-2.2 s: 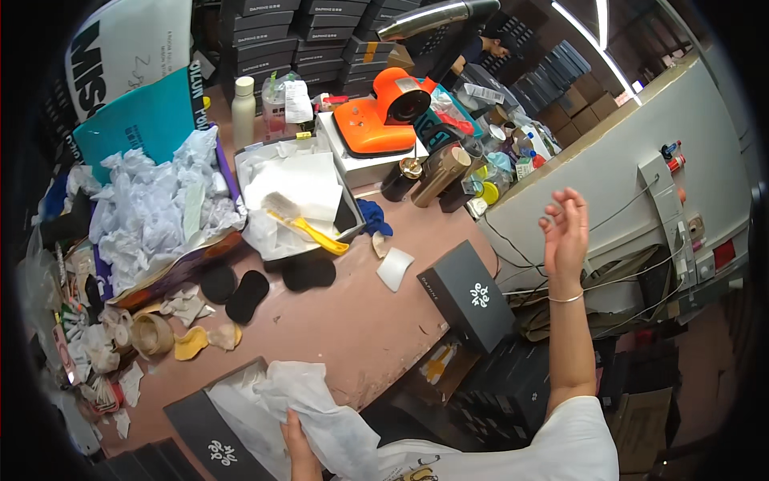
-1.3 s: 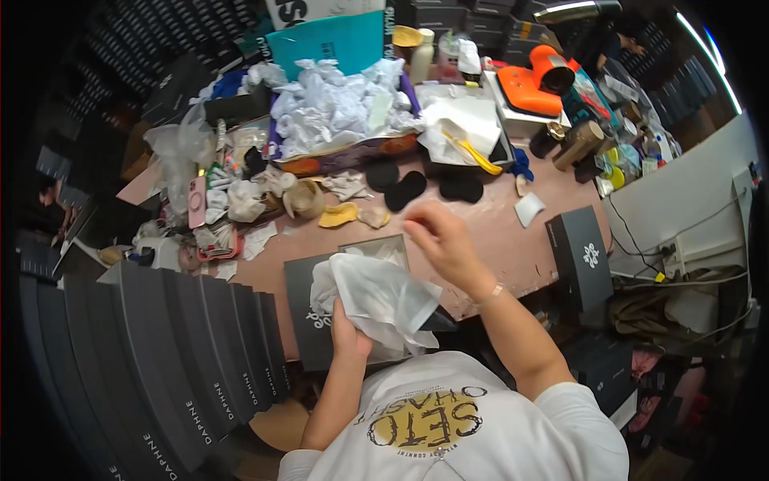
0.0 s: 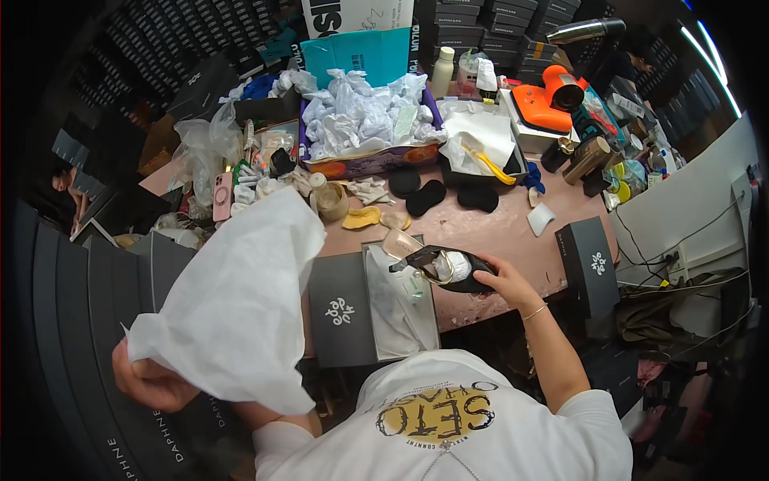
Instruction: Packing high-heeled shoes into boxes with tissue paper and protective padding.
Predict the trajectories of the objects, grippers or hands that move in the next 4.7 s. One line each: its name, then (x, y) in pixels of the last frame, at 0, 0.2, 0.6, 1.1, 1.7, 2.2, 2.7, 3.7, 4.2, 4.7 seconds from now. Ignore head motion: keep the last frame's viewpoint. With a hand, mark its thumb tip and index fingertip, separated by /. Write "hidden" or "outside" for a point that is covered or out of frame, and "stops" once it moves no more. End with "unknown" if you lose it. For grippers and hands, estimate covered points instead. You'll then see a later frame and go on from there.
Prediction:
black pointed high-heeled shoe: (442, 265) (433, 285) (390, 321) (401, 303) (402, 308) (403, 329) (418, 311) (424, 297) (444, 298) (474, 245)
white tissue shoe bag: (234, 307) (313, 243) (337, 263) (337, 263) (337, 263) (337, 263) (337, 263) (337, 263) (337, 263) (329, 269)
crumpled white paper ball: (452, 266) (443, 281) (391, 308) (455, 250) (456, 232) (456, 232) (456, 232) (430, 300) (441, 290) (471, 234)
left hand: (137, 353)/(121, 333) (312, 314)/(307, 301) (392, 317)/(402, 304) (405, 334)/(406, 304) (370, 309)/(397, 294) (368, 281)/(389, 288) (389, 258)/(401, 268) (431, 326)/(424, 304) (445, 323)/(452, 309) (331, 287)/(317, 281)
right hand: (475, 274)/(470, 259) (470, 283)/(462, 262) (398, 279)/(393, 259) (448, 264)/(449, 244) (366, 298)/(378, 300) (367, 319)/(390, 325) (387, 317)/(403, 314) (443, 306)/(433, 289) (436, 297)/(445, 258) (398, 326)/(395, 301)

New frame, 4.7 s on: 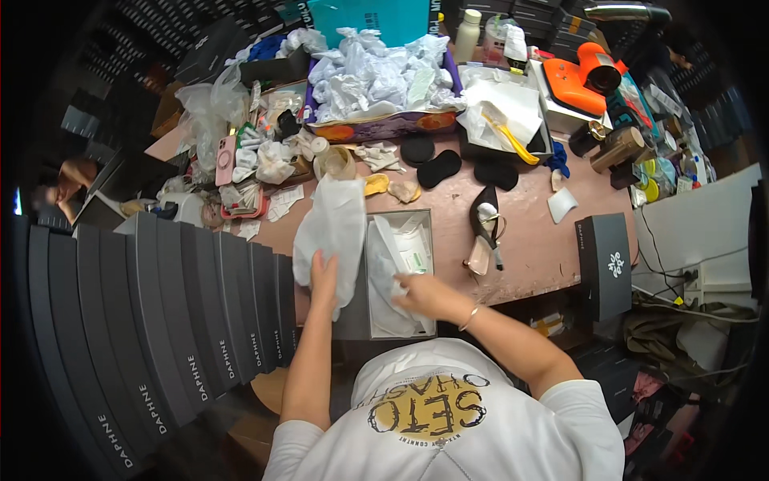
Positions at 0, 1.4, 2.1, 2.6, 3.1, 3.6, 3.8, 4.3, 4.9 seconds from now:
black pointed high-heeled shoe: hidden (384, 248) (384, 245) (431, 246) (409, 324) (415, 282) (425, 246) (483, 212) (405, 289)
white tissue shoe bag: (330, 238) (313, 251) stops
white tissue shoe bag: (389, 277) (385, 251) (381, 270) (400, 275) (397, 339) (367, 297) (371, 307) (407, 280) (388, 282)
crumpled white paper ball: hidden hidden hidden hidden hidden hidden hidden (498, 210) (405, 279)
left hand: (334, 256)/(321, 248) (404, 310)/(382, 280) (349, 281)/(361, 276) (357, 291)/(361, 277) (350, 306)/(370, 303) (312, 273)/(339, 257) (315, 285)/(321, 264) (408, 320)/(405, 308) (413, 326)/(401, 290)
right hand: (397, 304)/(397, 277) (392, 306)/(393, 279) (389, 267)/(394, 257) (376, 353)/(370, 338) (454, 346)/(448, 316) (462, 281)/(449, 277) (471, 241)/(461, 238) (547, 179)/(539, 171) (408, 298)/(405, 283)

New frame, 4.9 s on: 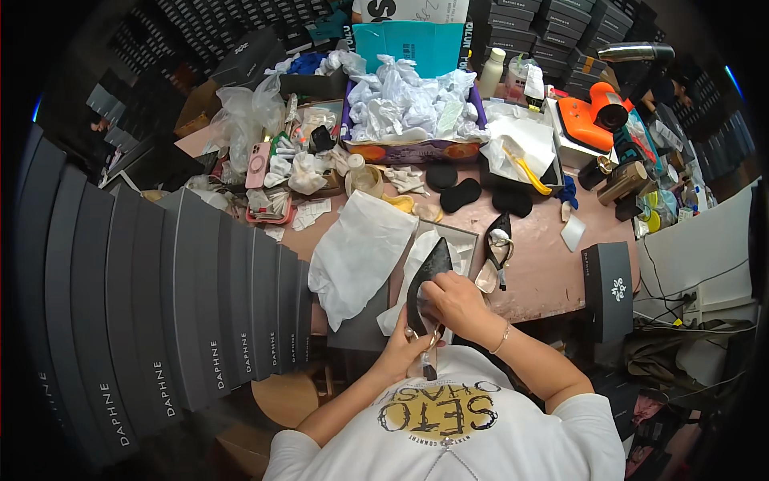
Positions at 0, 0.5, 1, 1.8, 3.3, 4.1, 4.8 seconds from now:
black pointed high-heeled shoe: (427, 301) (392, 297) (403, 312) (406, 304) (400, 311) (428, 290) (446, 294)
crumpled white paper ball: (427, 292) (431, 246) (431, 246) (431, 246) (436, 250) (433, 282) (455, 287)
left hand: (433, 335)/(422, 302) (406, 322)/(388, 303) (373, 264)/(378, 257) (385, 252)/(391, 251) (409, 326)/(401, 305) (437, 317)/(426, 284) (430, 337)/(444, 298)
right hand: (429, 308)/(429, 293) (400, 318)/(399, 296) (380, 314)/(396, 310) (391, 310)/(397, 304) (432, 260)/(427, 241) (437, 293)/(438, 279) (444, 306)/(477, 234)

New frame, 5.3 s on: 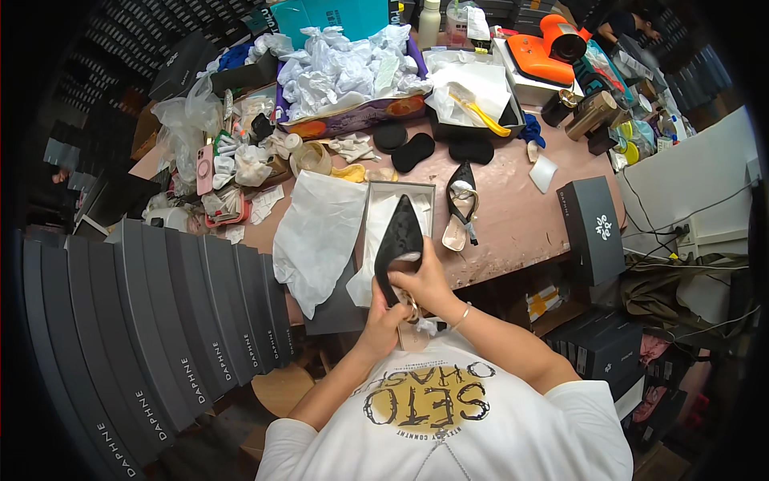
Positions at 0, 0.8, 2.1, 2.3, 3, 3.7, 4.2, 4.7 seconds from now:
black pointed high-heeled shoe: (401, 265) (360, 246) (377, 265) (342, 247) (407, 263) (375, 256) (339, 234) (408, 263)
crumpled white paper ball: (406, 257) (342, 220) hidden hidden hidden hidden hidden hidden
black sponge pad: (471, 149) (471, 149) (471, 149) (471, 149) (468, 152) (386, 234) (418, 279) (504, 268)
left hand: (406, 309)/(396, 265) (334, 245)/(367, 233) (372, 248)/(377, 232) (332, 245)/(328, 224) (409, 246)/(406, 230) (350, 221)/(360, 217) (306, 205)/(322, 199) (450, 230)/(476, 226)
right hand: (390, 275)/(411, 238) (394, 316)/(392, 291) (389, 309)/(391, 257) (440, 256)/(436, 234) (474, 167)/(471, 148) (403, 255)/(391, 225) (429, 292)/(424, 281) (506, 278)/(507, 264)

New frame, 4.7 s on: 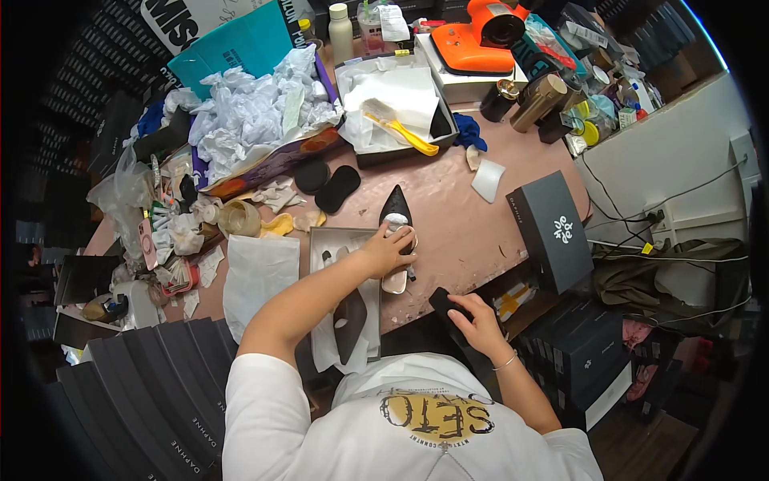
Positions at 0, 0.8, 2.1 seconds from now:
black pointed high-heeled shoe: (396, 234) (377, 283) (319, 330)
black sponge pad: (448, 305) (471, 251) (354, 278)
left hand: (392, 264)/(418, 254) (388, 264)/(398, 233) (294, 284)/(320, 281)
right hand: (452, 315)/(453, 298) (477, 254)/(481, 230) (364, 286)/(337, 267)

